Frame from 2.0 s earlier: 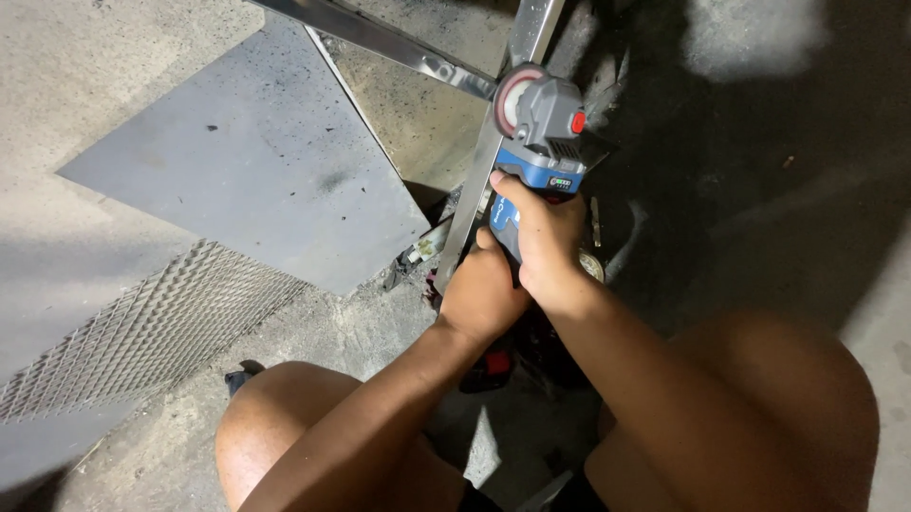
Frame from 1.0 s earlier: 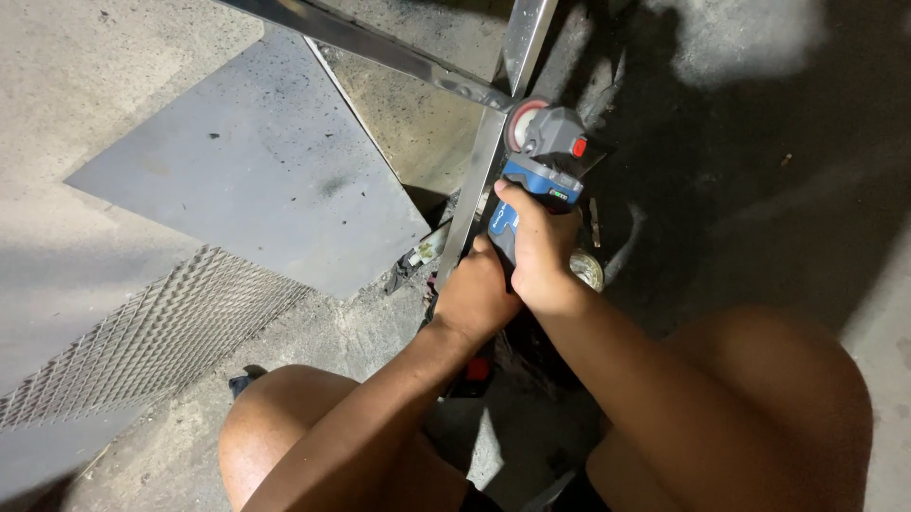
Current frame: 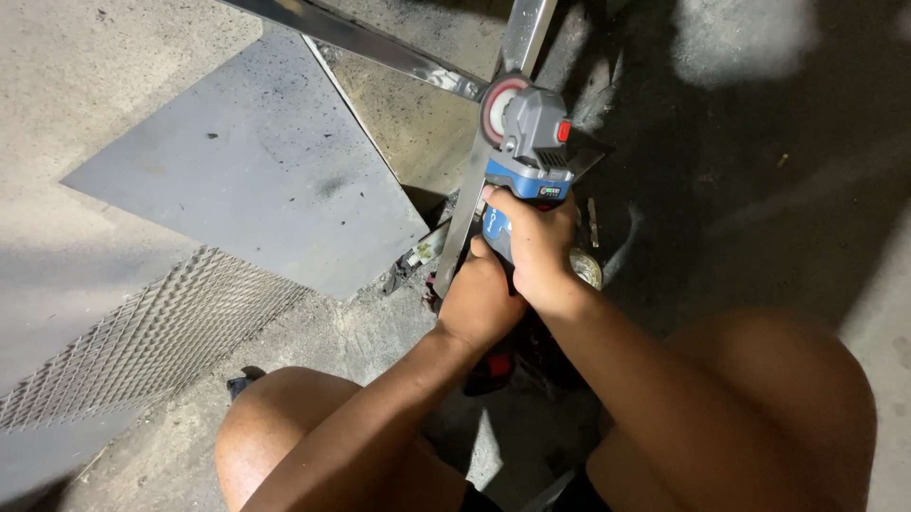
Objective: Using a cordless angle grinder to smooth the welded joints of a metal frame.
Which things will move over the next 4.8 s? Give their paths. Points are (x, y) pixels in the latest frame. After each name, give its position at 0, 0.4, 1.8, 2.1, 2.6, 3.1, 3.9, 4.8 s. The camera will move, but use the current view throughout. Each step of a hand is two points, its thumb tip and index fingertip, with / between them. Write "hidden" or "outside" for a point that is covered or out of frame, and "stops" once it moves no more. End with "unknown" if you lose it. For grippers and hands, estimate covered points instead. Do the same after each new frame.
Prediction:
blue and gray cordless angle grinder: (521, 201) (520, 210) (520, 198) (521, 197) (517, 186) (500, 174) (499, 180) (493, 192)
left hand: (516, 287)/(477, 250) (514, 293)/(479, 256) (529, 283)/(476, 249) (527, 282)/(477, 248) (530, 279)/(474, 242) (526, 267)/(466, 226) (527, 264)/(468, 230) (533, 267)/(462, 236)
right hand: (475, 182)/(516, 173) (495, 187)/(531, 186) (472, 188)/(514, 168) (471, 182)/(516, 167) (463, 180)/(504, 150) (436, 167)/(491, 130) (436, 174)/(500, 139) (436, 188)/(495, 156)

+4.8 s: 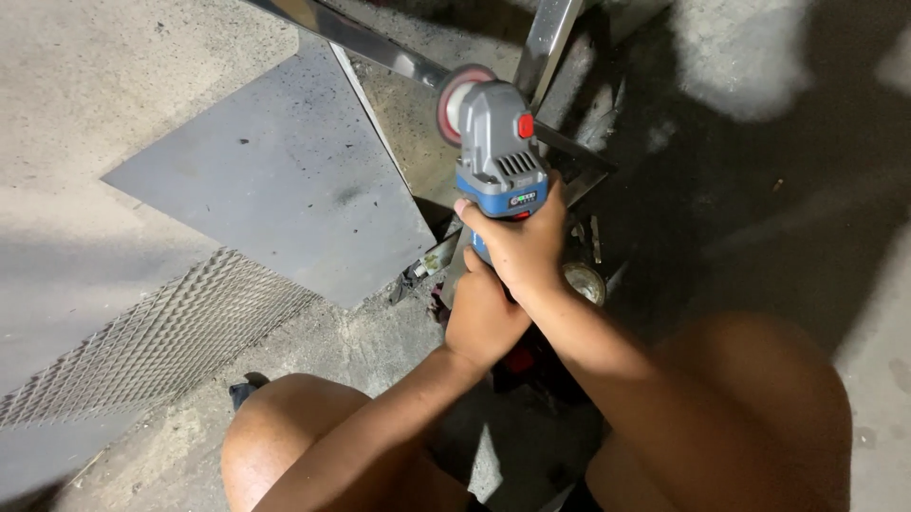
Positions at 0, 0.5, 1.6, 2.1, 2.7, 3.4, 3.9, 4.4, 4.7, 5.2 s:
blue and gray cordless angle grinder: (504, 213) (494, 206) (488, 217) (508, 223) (532, 231) (524, 230) stops
left hand: (539, 284)/(472, 254) (540, 263)/(476, 240) (533, 275)/(470, 246) (531, 287)/(474, 256) (525, 303)/(488, 270) (539, 309)/(502, 250) (541, 308)/(503, 251) (542, 308)/(503, 252) (545, 306)/(505, 252) (549, 301)/(507, 251)
right hand: (453, 207)/(507, 181) (442, 200)/(500, 168) (437, 208)/(497, 173) (463, 208)/(516, 191) (491, 202)/(532, 206) (487, 217)/(500, 220) (499, 196)/(509, 207) (492, 201)/(506, 207) stops

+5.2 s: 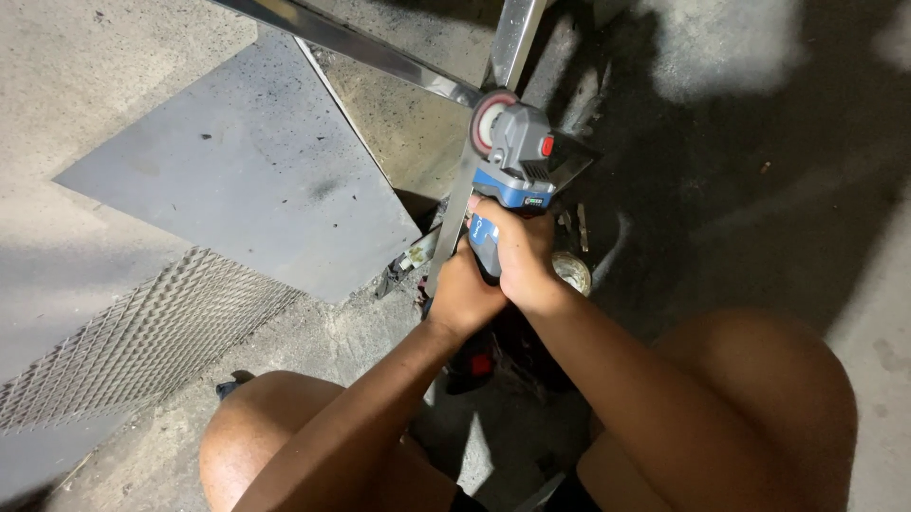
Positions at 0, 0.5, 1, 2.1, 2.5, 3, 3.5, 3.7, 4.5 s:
blue and gray cordless angle grinder: (503, 210) (511, 220) (503, 214) (501, 207) (497, 201) (484, 183) (489, 191) (480, 184) (476, 192)
left hand: (533, 288)/(491, 235) (537, 281)/(493, 231) (537, 279)/(492, 232) (526, 267)/(481, 227) (524, 267)/(478, 229) (521, 267)/(474, 229) (522, 263)/(474, 229) (521, 262)/(473, 228) (517, 259)/(464, 224)
right hand: (469, 190)/(483, 195) (486, 199)/(497, 206) (471, 193)/(494, 197) (463, 180)/(494, 185) (449, 183)/(490, 181) (421, 181)/(460, 156) (433, 183)/(470, 174) (416, 183)/(447, 162) (417, 187)/(444, 168)

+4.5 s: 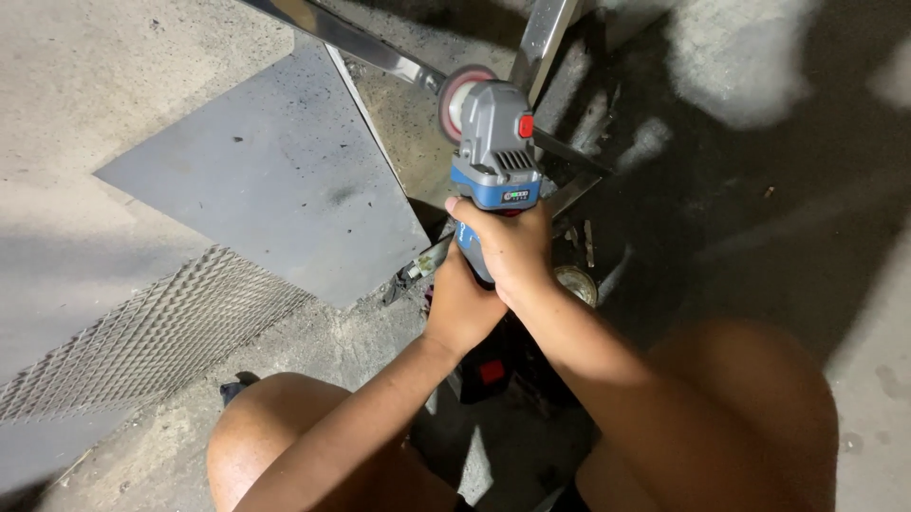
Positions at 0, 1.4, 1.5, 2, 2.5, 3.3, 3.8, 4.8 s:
blue and gray cordless angle grinder: (494, 210) (480, 206) (478, 205) (490, 223) (478, 205) (475, 191) (432, 191) (501, 214)
left hand: (531, 275)/(480, 240) (534, 268)/(480, 241) (533, 269)/(479, 242) (537, 283)/(486, 259) (534, 272)/(483, 253) (530, 258)/(475, 239) (508, 256)/(455, 234) (540, 257)/(484, 234)
right hand: (440, 204)/(465, 187) (433, 205)/(453, 189) (432, 206)/(452, 189) (442, 216)/(463, 209) (430, 203)/(454, 186) (425, 193)/(447, 178) (387, 194)/(402, 168) (454, 201)/(485, 187)

